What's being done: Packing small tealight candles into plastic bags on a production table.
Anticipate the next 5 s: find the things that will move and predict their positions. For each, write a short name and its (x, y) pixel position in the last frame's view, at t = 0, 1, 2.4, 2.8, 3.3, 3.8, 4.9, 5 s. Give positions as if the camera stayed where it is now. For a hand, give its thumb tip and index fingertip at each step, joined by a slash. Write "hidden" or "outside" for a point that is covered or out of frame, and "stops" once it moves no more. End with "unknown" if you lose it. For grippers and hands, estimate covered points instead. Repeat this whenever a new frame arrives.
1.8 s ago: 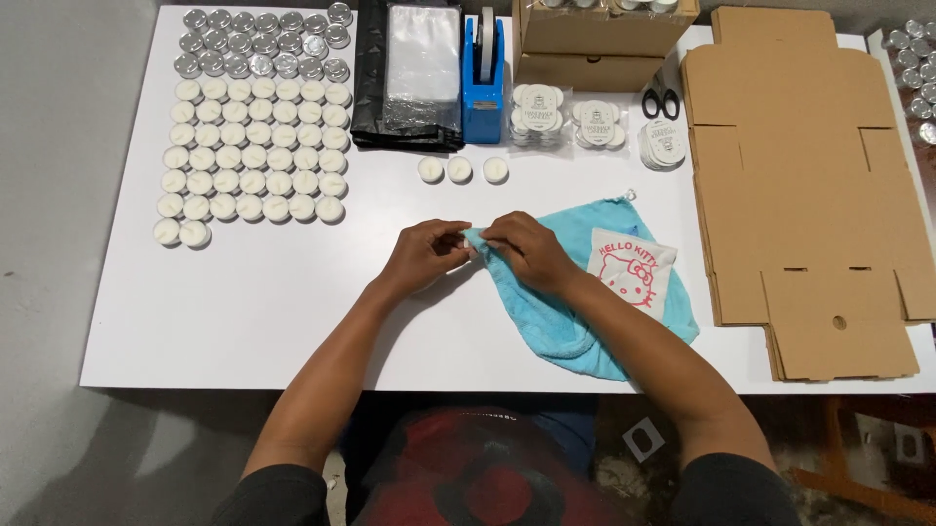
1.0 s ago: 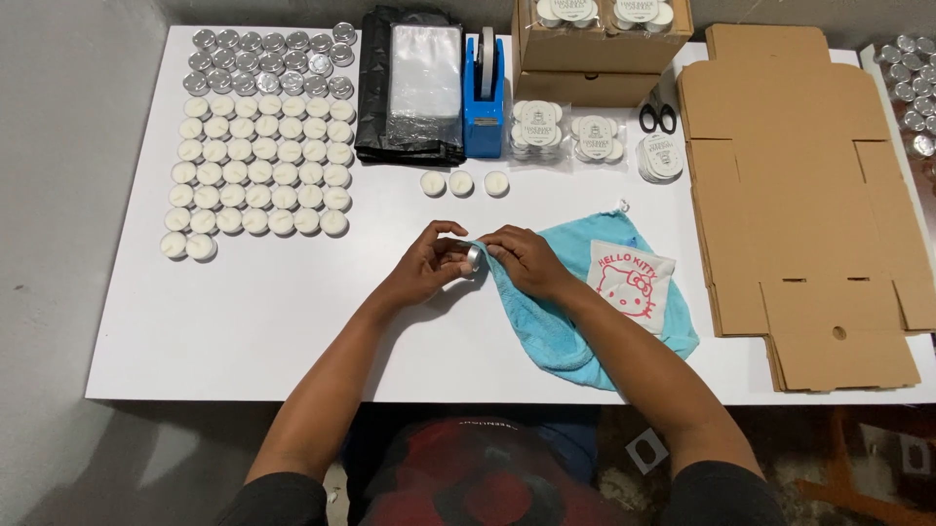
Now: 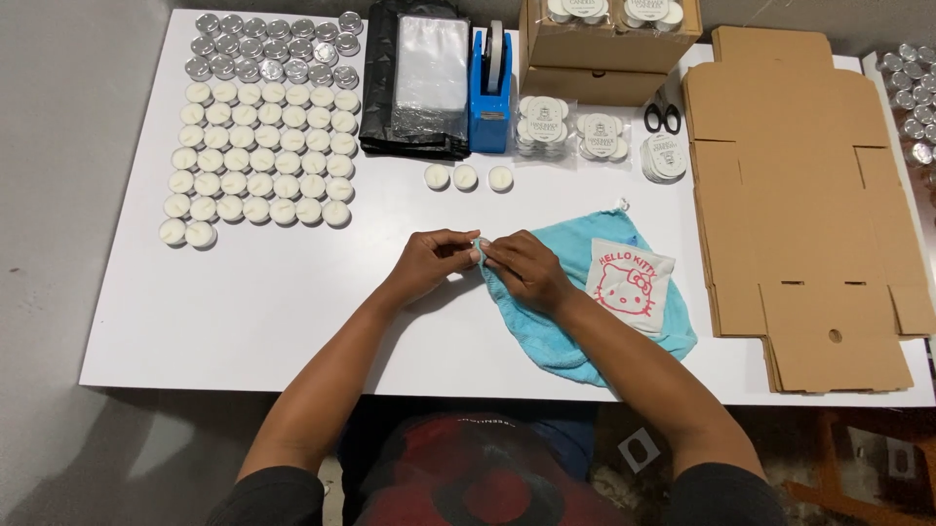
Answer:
white tealight candle: (475, 251) (480, 251) (407, 177) stops
blue Hello Kitty cloth: (589, 298) (592, 299) (626, 300) (634, 301) stops
left hand: (482, 258)/(480, 239) (483, 262)/(481, 240) (408, 190)/(395, 157) (398, 230)/(393, 217) (405, 159)/(408, 146) (417, 122)/(413, 120) stops
right hand: (485, 256)/(480, 249) (494, 251)/(488, 242) (567, 228)/(559, 221) (566, 228)/(557, 221) (567, 229)/(557, 221) (581, 228)/(570, 219) stops

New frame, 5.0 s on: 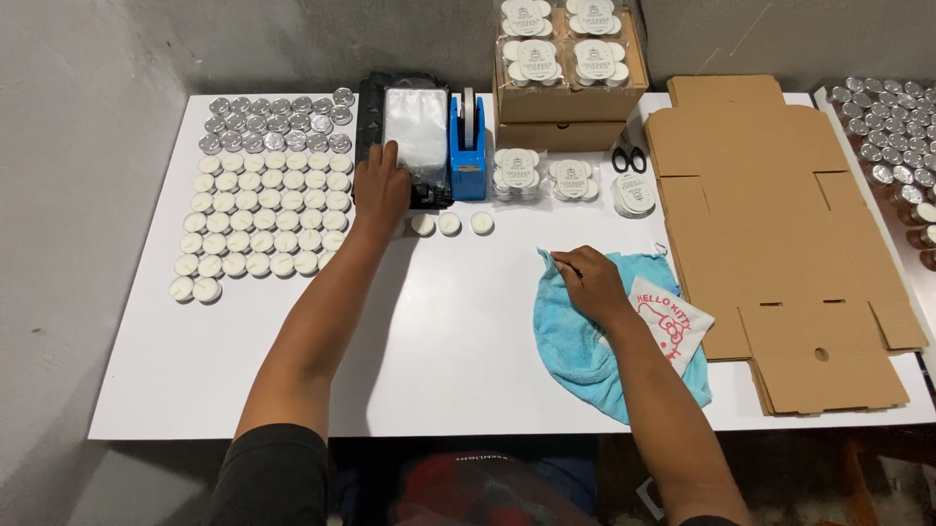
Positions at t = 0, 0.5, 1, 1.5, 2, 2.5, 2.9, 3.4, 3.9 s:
white tealight candle: (483, 224) (483, 224) (483, 224) (483, 224) (483, 224) (499, 252) (509, 263) (492, 280) (482, 282)
clear plastic bag: (415, 131) (411, 165) (401, 294) (419, 306) (418, 309) (418, 308) (433, 304) (440, 301) (444, 305)
left hand: (402, 179)/(398, 181) (392, 201)/(391, 192) (427, 330)/(424, 323) (420, 294)/(427, 283) (417, 298)/(421, 279) (416, 293)/(419, 277) (423, 285)/(423, 275) (430, 272)/(432, 267) (436, 282)/(437, 274)
right hand: (561, 261)/(552, 255) (561, 262)/(550, 255) (560, 263)/(550, 256) (551, 261)/(547, 253) (486, 246)/(492, 216) (500, 265)/(500, 239) (512, 277)/(511, 250) (498, 294)/(494, 268) (493, 297)/(485, 271)

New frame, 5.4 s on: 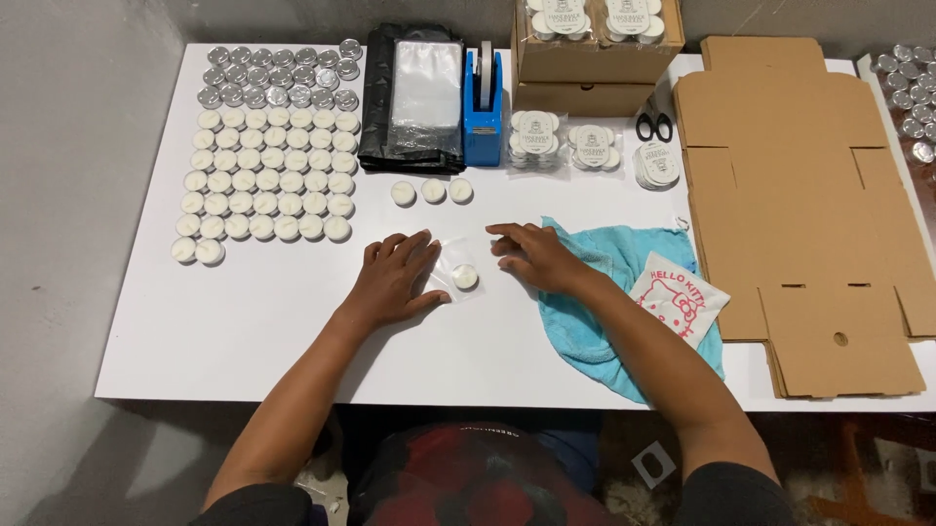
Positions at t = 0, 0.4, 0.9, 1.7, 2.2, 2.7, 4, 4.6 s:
white tealight candle: (461, 190) (461, 190) (464, 196) (496, 244) (493, 243) (444, 248) stops
white tealight candle: (433, 190) (433, 190) (433, 190) (433, 190) (433, 190) (433, 190) (432, 201) (473, 262)
clear plastic bag: (448, 273) (417, 285) (414, 286) (468, 261) (468, 262) (462, 264) (372, 288) (437, 267)
left hand: (449, 297)/(436, 246) (414, 312)/(401, 262) (412, 308)/(399, 259) (467, 288)/(460, 235) (470, 289)/(463, 235) (464, 290)/(456, 238) (374, 310)/(355, 266) (434, 292)/(425, 242)
right hand: (504, 262)/(489, 232) (469, 210)/(476, 182) (465, 211)/(469, 184) (500, 257)/(495, 229) (503, 257)/(501, 221) (510, 246)/(503, 217) (438, 216)/(445, 193) (481, 276)/(478, 252)

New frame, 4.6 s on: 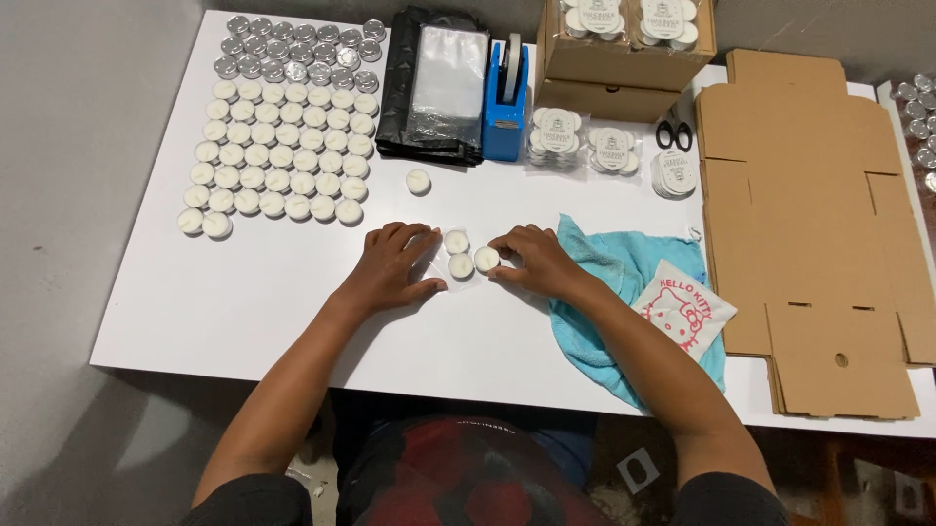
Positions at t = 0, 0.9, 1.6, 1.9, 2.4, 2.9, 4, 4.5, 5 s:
white tealight candle: (418, 181) (418, 181) (415, 184) (436, 193) (503, 246) (509, 249) (492, 259) (485, 257) (483, 254)
white tealight candle: (487, 259) (400, 283) (400, 283) (400, 283) (400, 283) (400, 283) (486, 281) stops
clear plastic bag: (449, 262) (452, 264) (379, 285) (373, 285) (440, 270) (482, 263) stops
left hand: (445, 286)/(438, 236) (448, 292)/(445, 244) (379, 311)/(366, 264) (372, 309)/(359, 265) (433, 293)/(428, 246) (477, 286)/(477, 239) (482, 297)/(478, 238) (477, 300)/(471, 241) (474, 297)/(466, 239)
right hand: (492, 273)/(491, 249) (504, 250)/(497, 231) (414, 203)/(414, 165) (434, 208)/(437, 180) (506, 261)/(503, 230) (516, 263)/(512, 231) (506, 281)/(507, 260) stops

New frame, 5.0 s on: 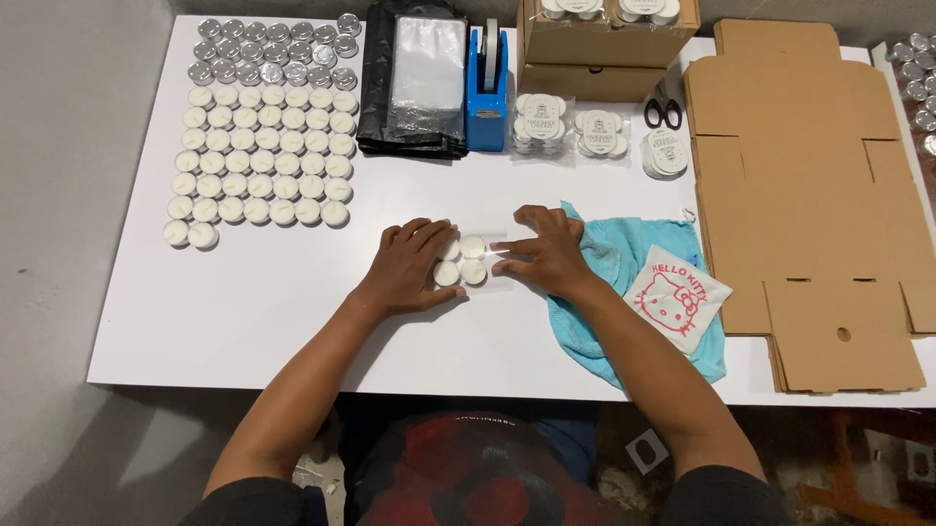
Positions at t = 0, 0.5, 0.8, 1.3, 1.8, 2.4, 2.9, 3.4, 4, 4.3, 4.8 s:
white tealight candle: (472, 247) (472, 246) (466, 244) (444, 253) (449, 262) (445, 269) stops
white tealight candle: (446, 273) (446, 273) (452, 271) (466, 286) (476, 289) (471, 296) stops
white tealight candle: (450, 248) (445, 260) (443, 266) (439, 274) (442, 284) (445, 294) stops
clear plastic bag: (467, 262) (472, 262) (473, 257) (457, 260) (464, 271) (464, 274) (462, 275) (462, 276) (459, 278) stops
white printed label card: (665, 150) (665, 150) (665, 150) (665, 150) (664, 142) (688, 121) (499, 189) (471, 237) (463, 254) (466, 260) (466, 266)
left hand: (465, 292)/(454, 233) (478, 292)/(469, 233) (477, 283)/(460, 231) (463, 277)/(430, 243) (457, 269)/(431, 242) (437, 246)/(433, 232) (431, 251)/(429, 244) stops
right hand: (496, 269)/(498, 252) (485, 273)/(497, 261) (543, 225)/(542, 218) (663, 159)/(688, 158) (675, 150)/(688, 149) (705, 134)/(714, 118) (517, 185)/(520, 168) (477, 211)/(469, 206) (461, 223)/(458, 224) (468, 236)/(458, 223) (470, 233)/(463, 213)

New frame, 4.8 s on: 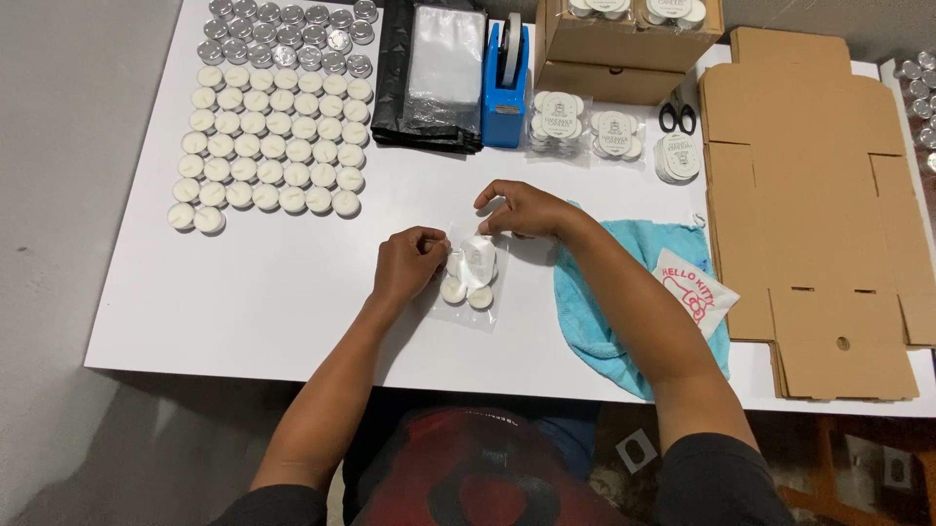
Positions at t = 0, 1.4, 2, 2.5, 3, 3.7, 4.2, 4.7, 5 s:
white tealight candle: (455, 264) (455, 264) (473, 216) (477, 198) (474, 251) (473, 251) (473, 249) (474, 242) (476, 251)
white tealight candle: (480, 297) (480, 297) (499, 224) (504, 207) (499, 227) stops
white tealight candle: (453, 291) (453, 291) (473, 222) (478, 207) (473, 226) stops
white tealight candle: hidden hidden (498, 215) (503, 197) (498, 252) (496, 252) (496, 251) (498, 244) (498, 252)
clear plastic bag: (469, 278) (469, 277) (485, 214) (489, 194) (486, 239) stops
white printed label card: (478, 262) (468, 274) (485, 211) hidden hidden hidden hidden hidden hidden
left hand: (442, 248)/(441, 240) (447, 247)/(446, 246) (455, 210)/(454, 210) (460, 185)/(461, 181) (453, 252)/(450, 239) (455, 257)/(470, 248) (460, 266)/(470, 240) (457, 248)/(468, 233) (462, 260)/(475, 245)
right hand: (484, 228)/(477, 208) (500, 241)/(495, 246) (524, 203)/(518, 200) (526, 176)/(522, 176) (516, 243)/(510, 243) (515, 248)/(506, 220) (522, 260)/(493, 242) (511, 255)/(492, 234) (512, 253)/(495, 244)

